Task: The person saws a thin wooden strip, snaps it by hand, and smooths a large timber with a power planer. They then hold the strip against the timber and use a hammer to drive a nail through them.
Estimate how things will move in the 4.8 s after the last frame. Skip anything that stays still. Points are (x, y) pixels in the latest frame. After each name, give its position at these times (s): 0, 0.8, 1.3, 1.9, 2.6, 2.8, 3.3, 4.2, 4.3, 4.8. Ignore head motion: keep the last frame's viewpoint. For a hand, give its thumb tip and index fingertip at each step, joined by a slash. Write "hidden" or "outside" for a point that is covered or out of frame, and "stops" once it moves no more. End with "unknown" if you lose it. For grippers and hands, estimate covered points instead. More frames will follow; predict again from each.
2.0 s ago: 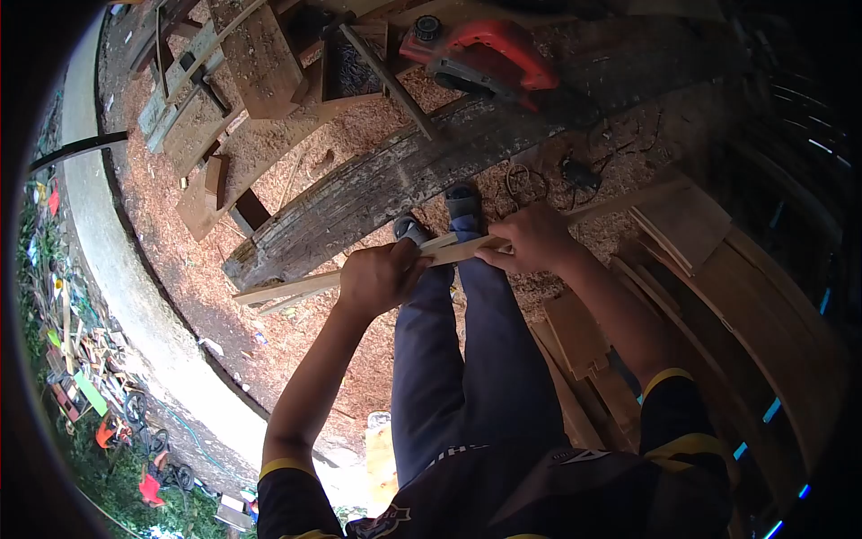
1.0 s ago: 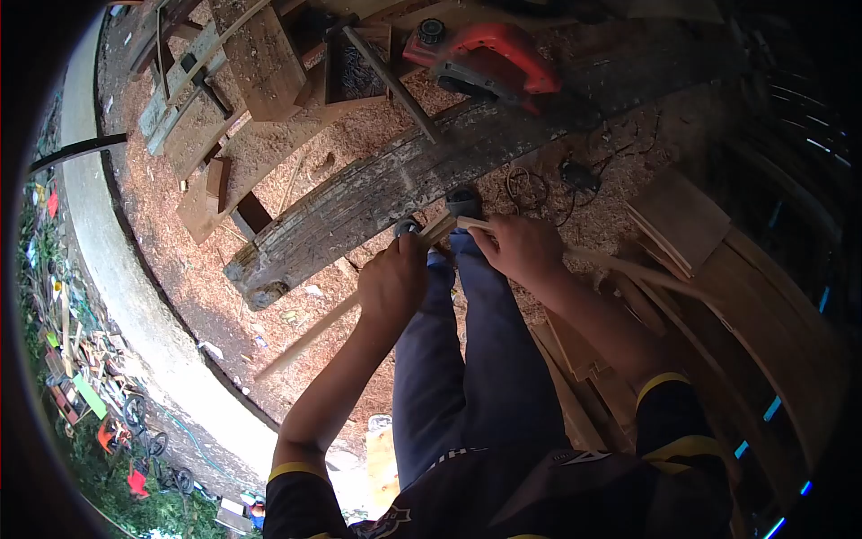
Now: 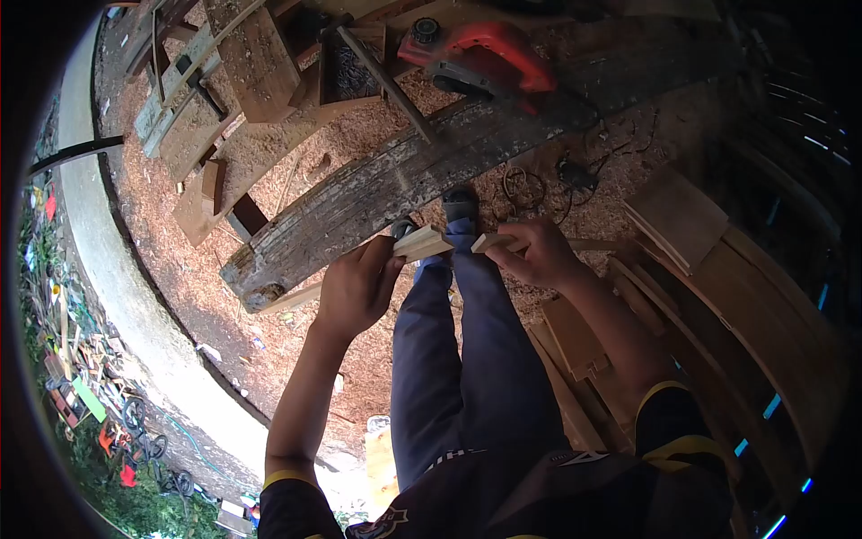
long tapered wooden strip: (579, 245) (510, 237) (562, 342) (581, 332) (611, 361) (649, 330) (759, 145) (676, 56) (670, 60) (661, 69)
flat pale wooden strip: (343, 276) (331, 267) (300, 486) (248, 491) (277, 470) (279, 442) (474, 165) (505, 81) (522, 80) (573, 100)
thin narrow wooden strip: (343, 282) (321, 265) (297, 487) (252, 494) (281, 474) (283, 448) (475, 182) (506, 89) (522, 86) (573, 106)
left hand: (398, 258)/(388, 253) (316, 276)/(348, 254) (244, 503)/(284, 441) (155, 485)/(207, 469) (156, 486)/(196, 486) (160, 486)/(189, 480) (171, 419)/(190, 325) (235, 260)/(315, 121) (253, 200)/(363, 75) (350, 110)/(434, 69)
right hand: (485, 255)/(501, 247) (500, 261)/(492, 246) (534, 422)/(544, 389) (558, 427)/(566, 388) (527, 437)/(539, 412) (584, 407)/(582, 351) (721, 109)/(712, 45) (633, 67)/(620, 46) (630, 75)/(620, 55) (629, 85)/(623, 65)

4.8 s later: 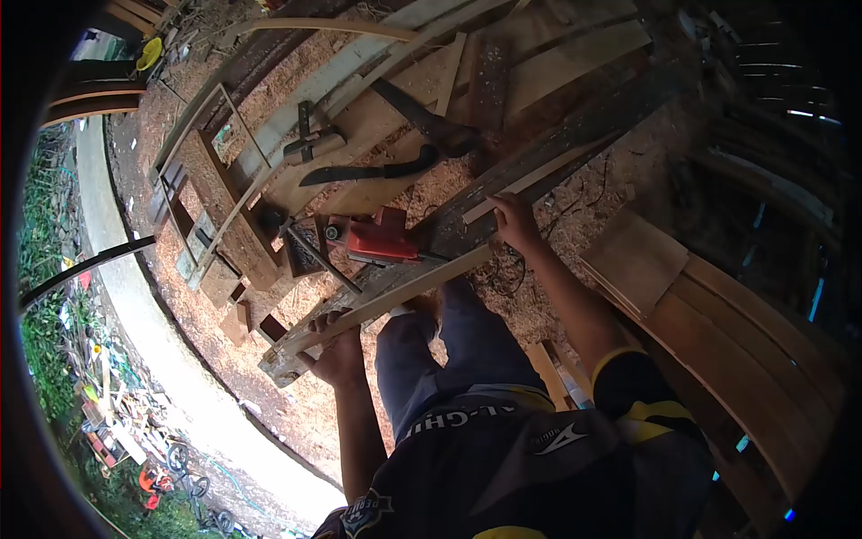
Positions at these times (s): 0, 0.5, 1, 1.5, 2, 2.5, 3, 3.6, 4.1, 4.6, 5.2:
long tapered wooden strip: (539, 174) (738, 385) stops
flat pale wooden strip: (393, 298) (451, 362) (526, 352) (570, 131) (544, 171) (521, 183) (524, 182) (544, 170) (546, 170) (531, 178) (526, 181)
thin narrow wooden strip: (393, 302) (447, 361) (491, 346) (504, 274) (491, 241) (470, 241) (468, 241) (478, 258) (475, 258) (466, 248) (472, 247)
left hand: (289, 348)/(309, 329) (330, 345)/(372, 335) (381, 321)/(419, 327) (438, 244)/(457, 238) (478, 214)/(472, 213) (471, 218)/(461, 221) (470, 218)/(461, 223) (466, 220)/(455, 227) (464, 220)/(452, 227) (467, 218)/(459, 224) (470, 215)/(460, 220)
right hand: (495, 213)/(488, 196) (473, 376)/(474, 355) (545, 374)/(555, 356) (586, 138)/(579, 122) (559, 174)/(549, 163) (539, 180)/(529, 170) (538, 182)/(527, 171) (584, 154)/(581, 138) (588, 150)/(584, 140) (551, 176)/(544, 162) (537, 183)/(532, 170)

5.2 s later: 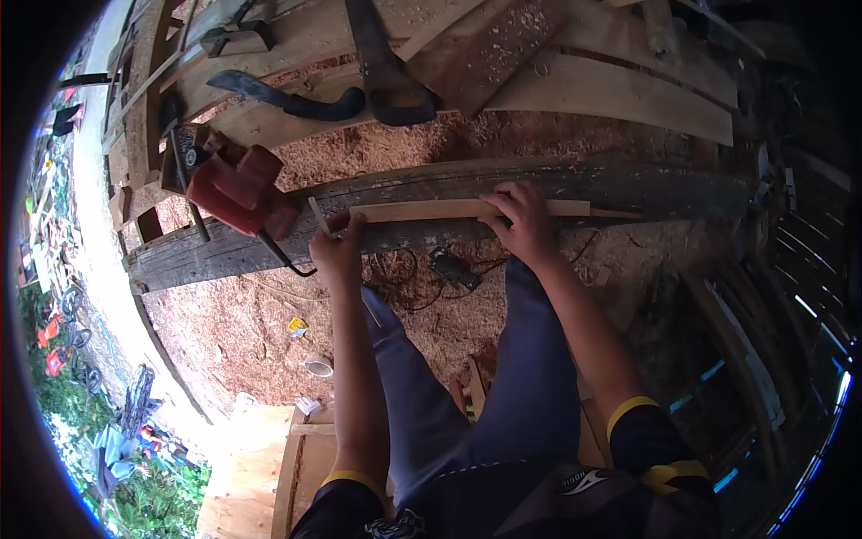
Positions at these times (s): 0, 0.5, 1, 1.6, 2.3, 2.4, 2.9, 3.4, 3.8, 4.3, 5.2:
flat pale wooden strip: (469, 209) (473, 192) (363, 382) (403, 419) (361, 517) (421, 506) (270, 387) outside (351, 432) (315, 400) (361, 289)
thin narrow wooden strip: (342, 259) (330, 316) (313, 339) (188, 361) (233, 499) (272, 532) (210, 516) (220, 417) (269, 375) (291, 300) (594, 101)
left hand: (360, 215)/(349, 214) (259, 306)/(276, 285) (173, 425)/(172, 395) (117, 440)/(113, 430) unknown
right hand: (484, 220)/(486, 198) (526, 236)/(529, 226) (490, 452)/(508, 395) (556, 476)/(521, 429) (510, 532)/(507, 500) (515, 524)/(520, 488) (535, 465)/(518, 446) (546, 516)/(505, 480) (525, 496)/(526, 450) (464, 476)/(470, 435) (606, 187)/(601, 160)

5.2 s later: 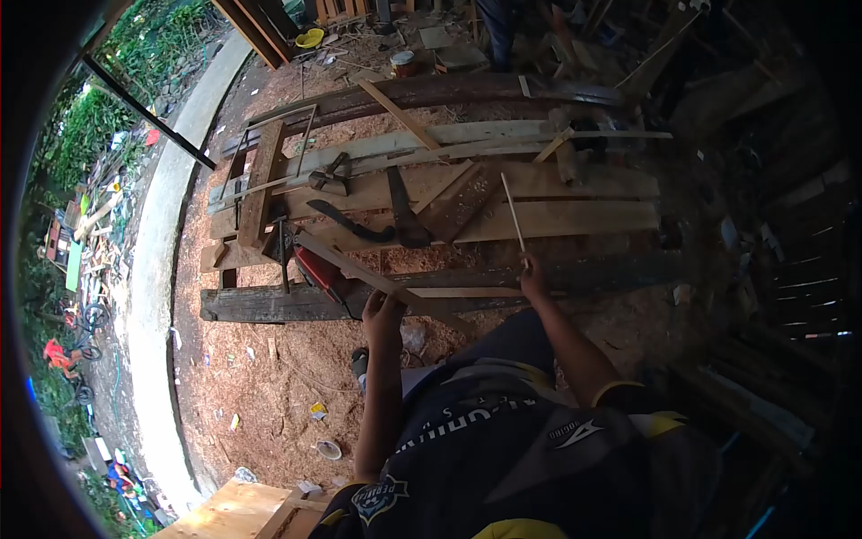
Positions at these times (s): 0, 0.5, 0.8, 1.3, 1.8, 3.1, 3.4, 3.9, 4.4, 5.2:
flat pale wooden strip: (384, 284) (439, 267) (464, 269) (367, 275) (276, 352) (250, 316) (248, 317) (240, 317) stops
thin narrow wooden strip: (516, 225) (543, 218) (550, 220) stops
left hand: (393, 291)/(391, 283) (447, 273)/(439, 267) (468, 275)/(459, 268) (383, 290)/(379, 281) (285, 361)/(287, 354) (250, 355)/(254, 352) (245, 340)/(249, 339) (231, 317)/(228, 318) stops
right hand: (525, 271)/(518, 256) (561, 263)/(555, 247) (567, 260)/(564, 247) (428, 316)/(427, 303) (321, 366)/(312, 351) (271, 322)/(264, 311) stops

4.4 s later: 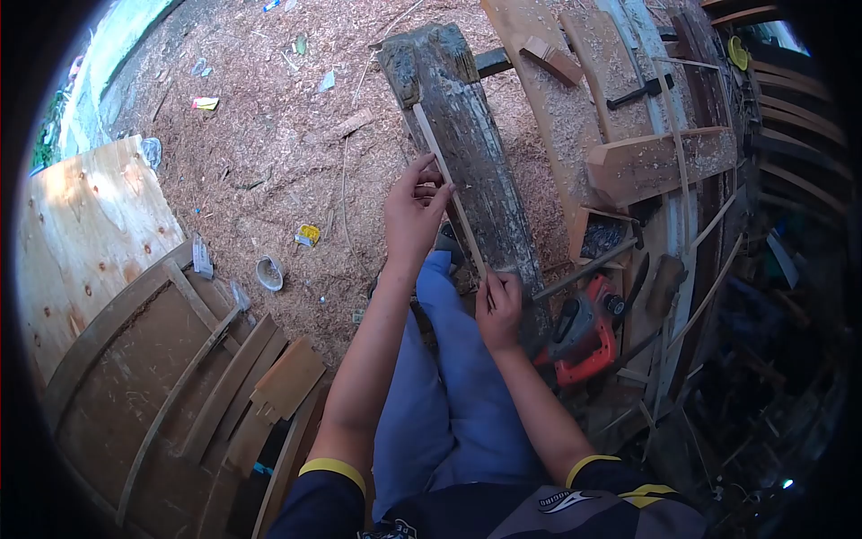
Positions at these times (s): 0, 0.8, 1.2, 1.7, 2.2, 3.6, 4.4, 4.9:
flat pale wooden strip: (451, 193) (448, 193) (446, 186) (427, 141) (421, 124) (421, 121) (432, 144) (429, 143)
left hand: (449, 187)/(433, 157) (448, 177)/(426, 148) (420, 154)/(413, 138) (364, 111)/(366, 109) (349, 84)/(354, 84) (350, 99)/(355, 98) (412, 106)/(378, 87) (418, 112)/(397, 93)
right hand: (482, 285)/(486, 265) (479, 287)/(481, 264) (471, 259)/(476, 234) (426, 151)/(432, 130) (415, 122)/(421, 109) (414, 118)/(420, 106) (435, 164)/(446, 146) (434, 165)/(442, 147)

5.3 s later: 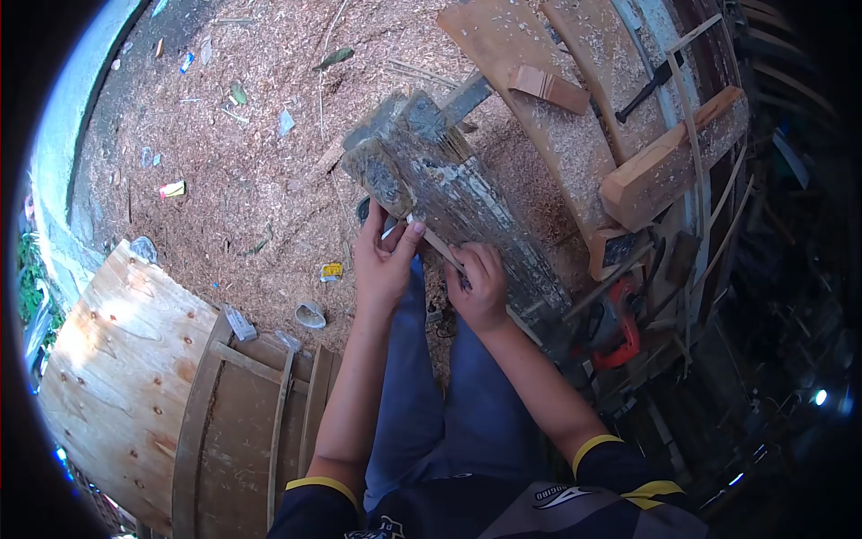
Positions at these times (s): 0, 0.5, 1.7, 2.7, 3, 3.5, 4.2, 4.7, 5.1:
flat pale wooden strip: (439, 245) (436, 242) (471, 280) (500, 301) (496, 297) stops
red power planer: (614, 325) (614, 325) (614, 325) (614, 325) (614, 325) (623, 326) (599, 363) (573, 381) (571, 382)
left hand: (419, 222)/(386, 188) (418, 219)/(375, 189) (508, 215)/(493, 185) (560, 290)/(558, 268) (560, 282)/(554, 256) (557, 281)/(556, 256) (564, 325)/(562, 289) (467, 349)/(461, 314) (466, 346)/(462, 315)
right hand: (450, 261)/(453, 249) (449, 262)/(456, 250) (503, 314)/(517, 311) (634, 369)/(642, 366) (625, 355)/(642, 350) (620, 345)/(621, 335) (599, 396)/(600, 385) (582, 411)/(583, 398) (576, 411)/(580, 401)

